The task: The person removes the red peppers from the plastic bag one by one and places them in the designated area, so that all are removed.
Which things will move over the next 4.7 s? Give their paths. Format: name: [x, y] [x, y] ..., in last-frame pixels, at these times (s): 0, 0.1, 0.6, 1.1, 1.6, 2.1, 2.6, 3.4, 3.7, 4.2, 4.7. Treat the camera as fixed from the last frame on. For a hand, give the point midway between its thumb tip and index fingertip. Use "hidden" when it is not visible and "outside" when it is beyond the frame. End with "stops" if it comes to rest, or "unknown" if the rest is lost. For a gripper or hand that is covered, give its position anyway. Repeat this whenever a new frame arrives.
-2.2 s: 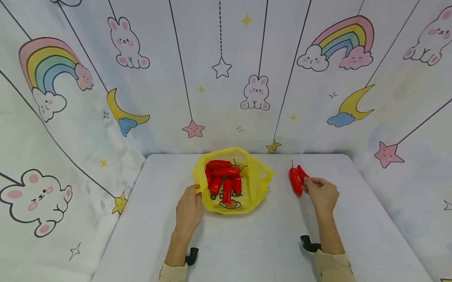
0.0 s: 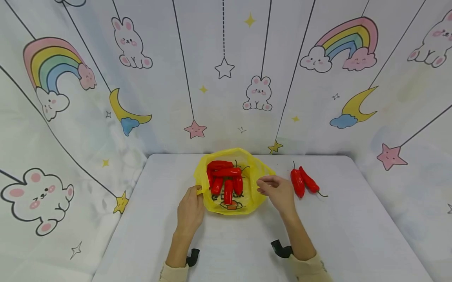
right hand: [261, 181] [258, 182] [250, 187] [242, 189] [237, 192] [234, 196] [231, 201] [228, 204] [232, 203] [237, 199] [240, 199]

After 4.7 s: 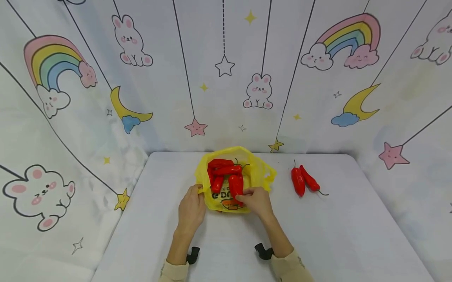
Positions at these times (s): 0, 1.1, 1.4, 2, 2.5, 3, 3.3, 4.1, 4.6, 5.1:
red pepper: [235, 188] [244, 188] [248, 185] [258, 181] [266, 179] [276, 174] [279, 172] [285, 174] [287, 176] [288, 178]
right hand: [240, 197] [249, 199] [254, 196] [262, 192] [270, 189] [280, 184] [284, 181] [288, 181] [290, 183] [292, 184]

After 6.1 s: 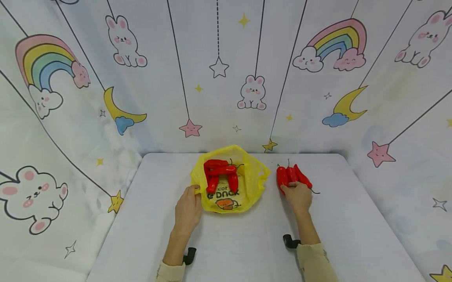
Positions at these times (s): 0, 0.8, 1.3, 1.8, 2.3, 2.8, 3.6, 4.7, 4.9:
right hand: [288, 186] [292, 187] [293, 184] [291, 180] [286, 176] [278, 174] [260, 168] [241, 168] [237, 168]

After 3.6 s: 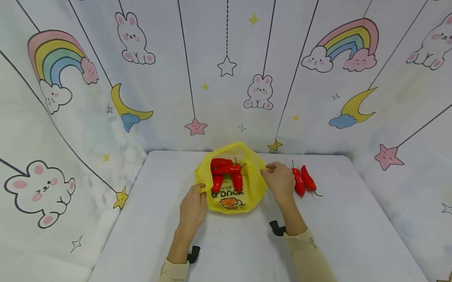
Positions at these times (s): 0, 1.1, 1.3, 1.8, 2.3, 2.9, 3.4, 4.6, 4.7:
right hand: [266, 169] [246, 167] [242, 168] [235, 167] stops

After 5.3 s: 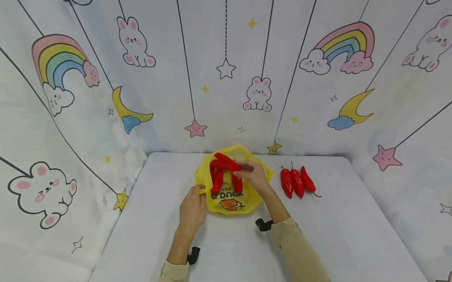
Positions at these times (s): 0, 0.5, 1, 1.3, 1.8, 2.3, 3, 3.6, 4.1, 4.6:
red pepper: [228, 162] [233, 158] [239, 157] [242, 158] [251, 157] [258, 157] [268, 158] [276, 162] [281, 169] [282, 172]
right hand: [236, 168] [240, 166] [246, 165] [249, 166] [257, 166] [264, 165] [274, 165] [283, 169] [287, 176] [288, 179]

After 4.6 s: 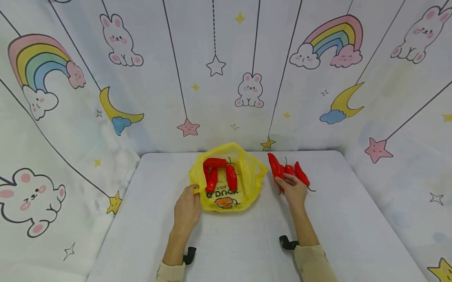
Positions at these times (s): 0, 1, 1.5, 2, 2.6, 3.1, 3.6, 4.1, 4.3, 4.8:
red pepper: [275, 168] [276, 177] stops
right hand: [282, 175] [284, 184] [283, 186] [283, 184] [285, 179] [276, 171] [263, 167] [251, 166] [247, 166] [240, 167]

